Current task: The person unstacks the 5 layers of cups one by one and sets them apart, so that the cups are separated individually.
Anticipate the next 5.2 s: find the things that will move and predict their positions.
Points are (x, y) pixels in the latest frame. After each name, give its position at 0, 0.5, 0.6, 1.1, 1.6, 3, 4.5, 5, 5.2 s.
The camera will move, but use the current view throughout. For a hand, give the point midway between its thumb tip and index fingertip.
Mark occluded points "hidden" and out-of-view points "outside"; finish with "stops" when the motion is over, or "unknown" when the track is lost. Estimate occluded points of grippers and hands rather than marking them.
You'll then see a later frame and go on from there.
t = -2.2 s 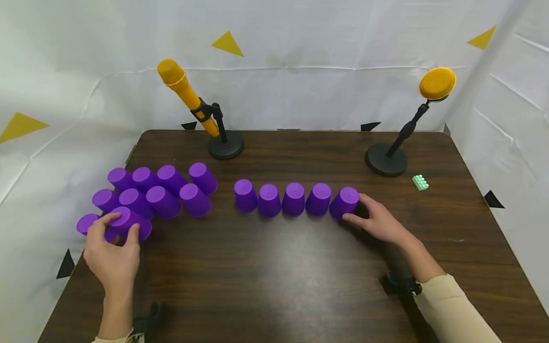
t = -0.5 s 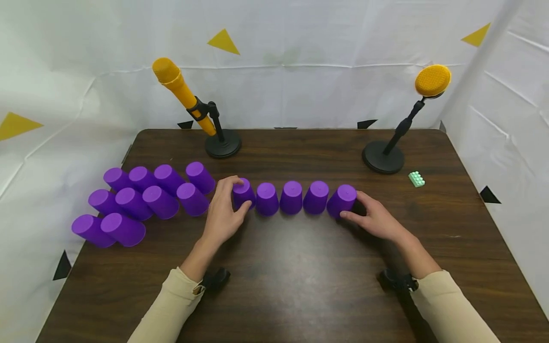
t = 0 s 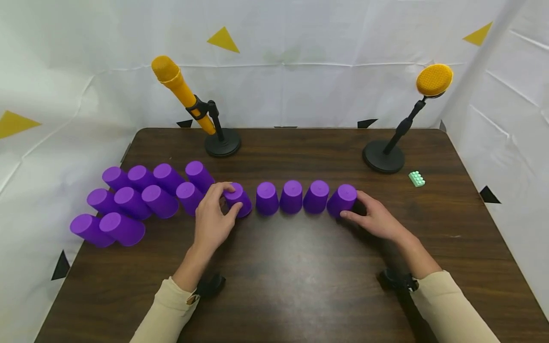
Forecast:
purple plastic cup: (238, 199) (164, 223) (155, 226) (151, 225) stops
purple plastic cup: (267, 198) (267, 198) (267, 198) (267, 198) (267, 198) (264, 199) (179, 226) stops
left hand: (241, 196) (171, 220) (162, 222) (156, 221) (153, 213) (266, 197) (199, 210) (291, 199) (298, 195)

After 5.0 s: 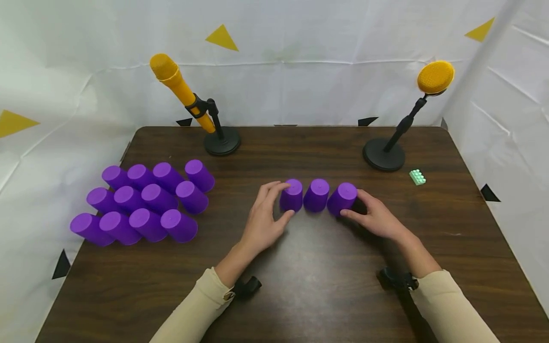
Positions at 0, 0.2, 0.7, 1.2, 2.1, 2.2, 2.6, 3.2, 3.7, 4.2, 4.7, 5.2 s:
purple plastic cup: (292, 194) (291, 195) (282, 199) (222, 196) (216, 195) stops
purple plastic cup: (317, 194) (317, 194) (317, 194) (317, 194) (317, 194) (317, 194) (317, 194) (316, 195) (240, 217) (211, 222) stops
purple plastic cup: (342, 199) (342, 199) (342, 199) (342, 199) (342, 199) (342, 199) (342, 199) (342, 199) (342, 199) (342, 199) (342, 199) (331, 194)
left hand: (291, 198) (298, 194) (284, 194) (228, 192) (238, 184) (257, 186) (315, 198) (321, 194) (247, 214) (216, 220) stops

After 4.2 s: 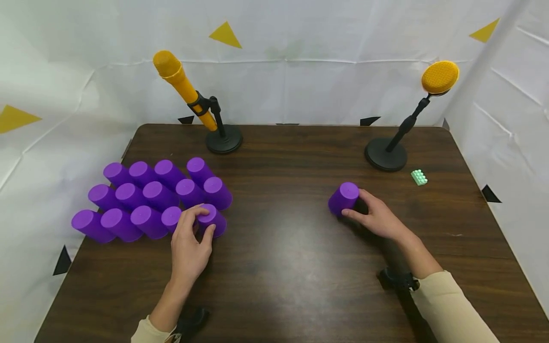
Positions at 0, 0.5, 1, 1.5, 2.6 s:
purple plastic cup: (343, 198) (344, 199) (333, 193) (275, 178) hidden
right hand: (343, 200) (346, 193) (334, 187) (278, 172) unknown

